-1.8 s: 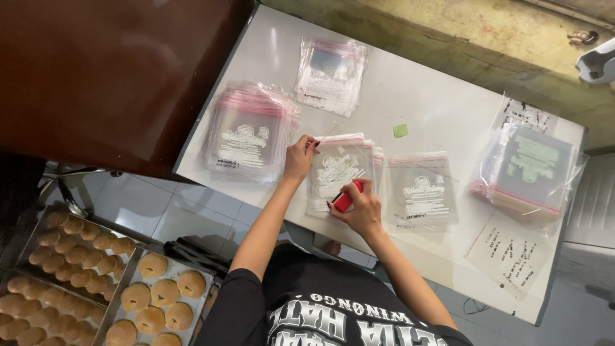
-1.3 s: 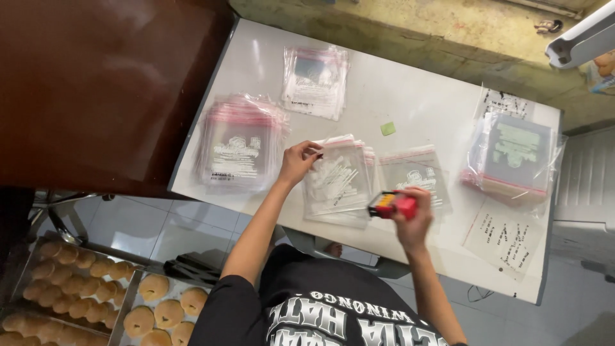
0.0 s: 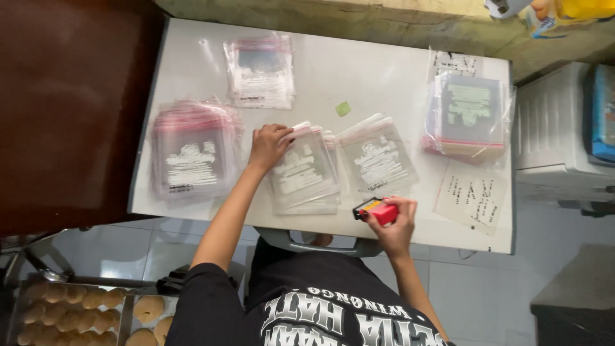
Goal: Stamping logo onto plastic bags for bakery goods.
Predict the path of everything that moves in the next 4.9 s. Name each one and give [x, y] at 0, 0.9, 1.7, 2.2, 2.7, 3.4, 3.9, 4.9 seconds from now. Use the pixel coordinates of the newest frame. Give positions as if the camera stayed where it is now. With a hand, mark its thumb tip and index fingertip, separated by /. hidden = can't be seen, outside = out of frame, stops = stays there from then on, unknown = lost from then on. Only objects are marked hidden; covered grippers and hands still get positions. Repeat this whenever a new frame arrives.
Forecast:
red self-inking stamp: [377, 211] [276, 197] [316, 194] [323, 187] [347, 180] [407, 172] [296, 187] [356, 210]
clear printed plastic bag: [302, 167] [292, 168] [298, 180] [305, 169] [312, 174] [381, 162] [369, 162] [369, 162]
left hand: [293, 140]/[294, 129] [283, 157]/[282, 142] [283, 158]/[286, 140] [285, 159]/[266, 130] [285, 153]/[278, 146] [271, 155]/[277, 144] [271, 155]/[276, 145] [302, 147]/[309, 134]
right hand: [370, 213]/[388, 201] [278, 198]/[296, 188] [326, 187]/[330, 175] [334, 174]/[330, 172] [354, 168]/[356, 171] [403, 157]/[421, 159] [295, 199]/[307, 180] [361, 211]/[376, 202]

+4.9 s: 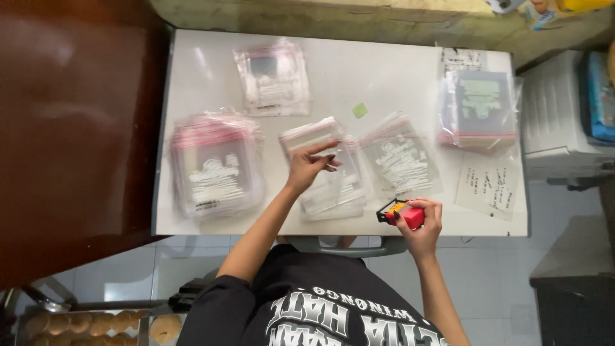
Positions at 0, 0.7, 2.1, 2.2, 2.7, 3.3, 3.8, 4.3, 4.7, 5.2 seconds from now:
red self-inking stamp: [402, 215] [468, 225] [330, 189] [329, 190] [355, 188] [455, 198] stops
clear printed plastic bag: [332, 181] [412, 154] [405, 162] stops
clear printed plastic bag: hidden [331, 166] [331, 166] [331, 166] [331, 166] [328, 164] [376, 157] [441, 139] [450, 133] [436, 101]
left hand: [330, 156]/[336, 143] [397, 147]/[403, 135] [311, 174]/[303, 155] [311, 175]/[304, 157] [309, 172]/[305, 158] [304, 169]/[303, 157] [329, 163]/[334, 151] [366, 185]/[363, 156] [295, 187]/[283, 173] [306, 207]/[291, 188]
right hand: [399, 214]/[413, 204] [467, 223]/[477, 220] [317, 194]/[330, 184] [315, 193]/[329, 182] [348, 189]/[362, 179] [445, 195]/[477, 188] [391, 160]/[397, 145] [474, 140]/[469, 136] [479, 133]/[473, 127] [460, 121]/[457, 112]

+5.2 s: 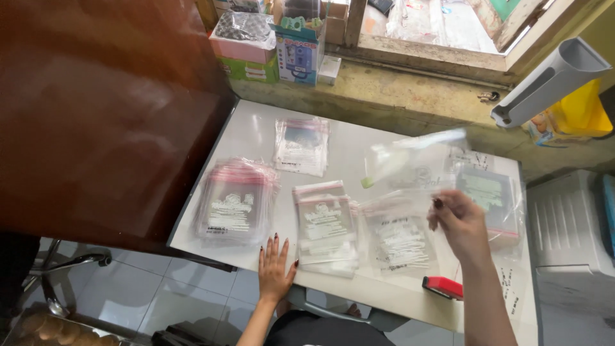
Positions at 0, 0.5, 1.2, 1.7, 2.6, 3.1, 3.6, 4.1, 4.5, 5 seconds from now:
clear printed plastic bag: [415, 183] [398, 226] [393, 229] stops
right hand: [438, 204]/[436, 197] [417, 238]/[433, 224] [359, 277]/[373, 263] [355, 281]/[368, 269] stops

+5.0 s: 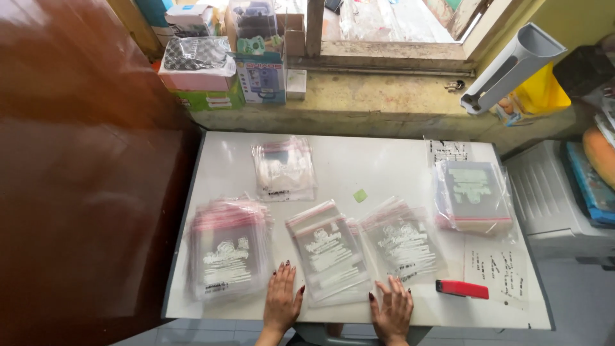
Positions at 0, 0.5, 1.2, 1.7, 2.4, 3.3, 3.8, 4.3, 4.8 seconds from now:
red self-inking stamp: [462, 289] [462, 289] [348, 275] [322, 270] [409, 257] [399, 259] [380, 273] [399, 250] [413, 253]
clear printed plastic bag: [330, 253] [330, 253] [330, 253] [330, 253] [324, 257] [340, 260] [337, 279] [361, 249] [386, 237]
left hand: [301, 288]/[292, 267] [294, 282]/[288, 262] [311, 267]/[309, 247] [303, 260]/[305, 248] [306, 259]/[304, 248] [333, 280]/[335, 267] [321, 285]/[300, 274] [302, 269]/[303, 266] [293, 248]/[292, 247]
right hand: [371, 295]/[379, 279] [410, 289]/[440, 283] [338, 278]/[359, 261] [307, 278]/[321, 256] [413, 259]/[422, 249] [421, 239]/[391, 243] [388, 253]/[367, 257] [406, 236]/[387, 235] [408, 245]/[403, 235]

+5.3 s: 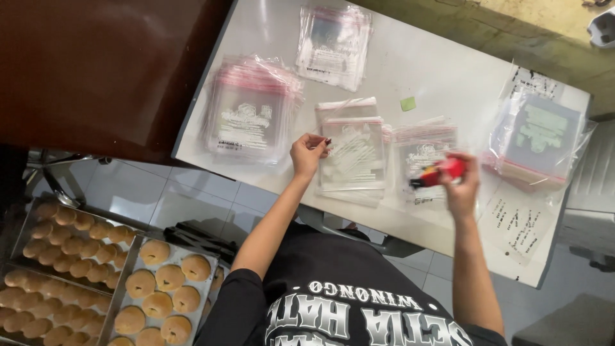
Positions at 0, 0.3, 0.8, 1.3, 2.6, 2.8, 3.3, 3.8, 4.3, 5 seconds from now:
red self-inking stamp: [437, 173] [360, 172] [372, 174] [490, 224] [511, 218] stops
clear printed plastic bag: [352, 156] [350, 152] [359, 158] [375, 164] [355, 204] [367, 195] [425, 196] [444, 155] [438, 163] [438, 163]
left hand: [325, 140]/[323, 139] [329, 140]/[328, 140] [339, 142]/[340, 142] [369, 144]/[370, 143] [321, 212]/[317, 211] [341, 204]/[338, 202] [386, 201]/[383, 193] [331, 207]/[332, 202] [324, 174]/[324, 167] [339, 158]/[339, 140]
right hand: [435, 170]/[447, 156] [348, 182]/[365, 161] [366, 181]/[389, 167] [486, 222]/[521, 224] [460, 162]/[469, 147] [466, 163]/[484, 145] [446, 196]/[438, 189] [472, 154]/[479, 143] [507, 183]/[536, 167] [492, 219]/[520, 209]

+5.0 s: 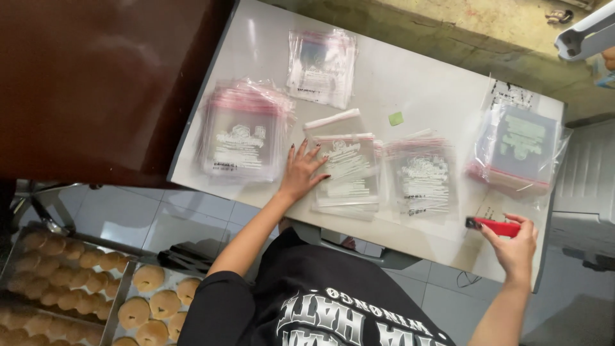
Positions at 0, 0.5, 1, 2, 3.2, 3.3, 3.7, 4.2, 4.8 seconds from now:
red self-inking stamp: [494, 227] [348, 180] [346, 183] [473, 217] [361, 180] [345, 176] [338, 178] [465, 217] [469, 220]
clear printed plastic bag: [346, 170] [346, 170] [346, 170] [354, 180] [420, 171] stops
clear printed plastic bag: hidden hidden hidden hidden [342, 161] [342, 161] [342, 161] [345, 166] [376, 176]
left hand: [328, 177]/[327, 160] [324, 177]/[327, 162] [329, 181]/[329, 166] [333, 187]/[338, 174] [322, 168]/[325, 156] [322, 168]/[325, 155] [327, 170]/[325, 154] [326, 169]/[326, 159] [354, 180]/[359, 167]
right hand: [480, 228]/[506, 216] [336, 188]/[351, 169] [342, 195]/[358, 174] [391, 180]/[391, 167] [354, 189]/[369, 171] [337, 187]/[350, 169] [329, 187]/[342, 170] [449, 212]/[474, 212] [406, 177]/[407, 164]

